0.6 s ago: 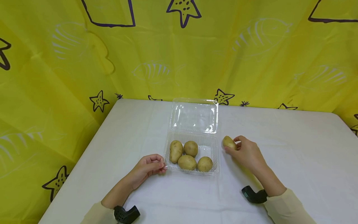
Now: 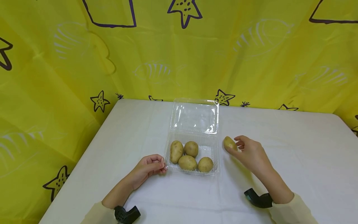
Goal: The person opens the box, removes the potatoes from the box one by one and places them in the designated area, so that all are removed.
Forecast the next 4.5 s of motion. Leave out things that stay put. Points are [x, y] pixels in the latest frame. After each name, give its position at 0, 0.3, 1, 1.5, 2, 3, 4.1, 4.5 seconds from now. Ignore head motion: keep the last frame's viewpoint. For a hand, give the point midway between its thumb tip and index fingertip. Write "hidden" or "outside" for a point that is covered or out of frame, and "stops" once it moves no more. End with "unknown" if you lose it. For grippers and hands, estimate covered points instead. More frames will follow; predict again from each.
right hand: [234, 145] [231, 145] [221, 151] [215, 155] [209, 156] [207, 161] [210, 167] [210, 168]

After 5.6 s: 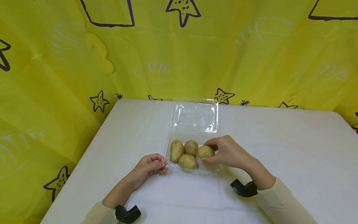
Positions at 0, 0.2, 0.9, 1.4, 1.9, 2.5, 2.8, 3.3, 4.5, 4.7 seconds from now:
small round yellow potato: [206, 152] [209, 152] [223, 144] [230, 142] [237, 140] [242, 138] [242, 139] [242, 141] stops
right hand: [206, 158] [209, 157] [222, 147] [230, 144] [237, 141] [243, 139] [244, 140] [243, 142] stops

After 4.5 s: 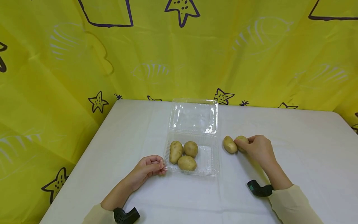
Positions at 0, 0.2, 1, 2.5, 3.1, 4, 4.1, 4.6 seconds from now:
right hand: [243, 144] [244, 146] [246, 146] [215, 147] [202, 147] [195, 152] [195, 153] [192, 152]

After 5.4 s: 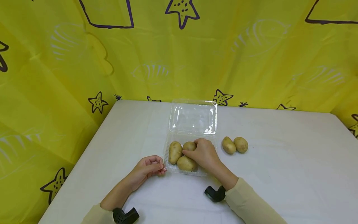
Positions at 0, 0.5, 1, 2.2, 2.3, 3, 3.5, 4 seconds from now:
round darker potato: [190, 148] [193, 146] [196, 144] [212, 141] [214, 140] [226, 138] [235, 138] [246, 138]
right hand: [190, 152] [194, 150] [198, 149] [213, 141] [214, 141] [227, 138] [236, 137] [248, 136]

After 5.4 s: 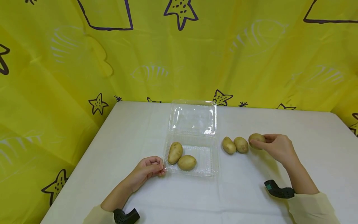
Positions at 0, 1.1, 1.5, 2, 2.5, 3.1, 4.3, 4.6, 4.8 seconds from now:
right hand: [260, 139] [259, 144] [262, 141] [252, 134] [225, 143] [207, 150] [192, 158] stops

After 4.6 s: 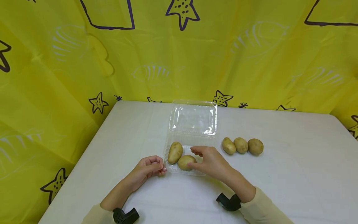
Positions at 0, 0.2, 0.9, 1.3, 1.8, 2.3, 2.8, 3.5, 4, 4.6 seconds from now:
large oval potato: [187, 162] [187, 162] [187, 162] [187, 162] [187, 161] [188, 160] [194, 158] [210, 152] [220, 154] [232, 158]
right hand: [192, 158] [190, 159] [188, 161] [186, 162] [186, 165] [187, 163] [193, 159] [209, 155] [219, 156] [231, 159]

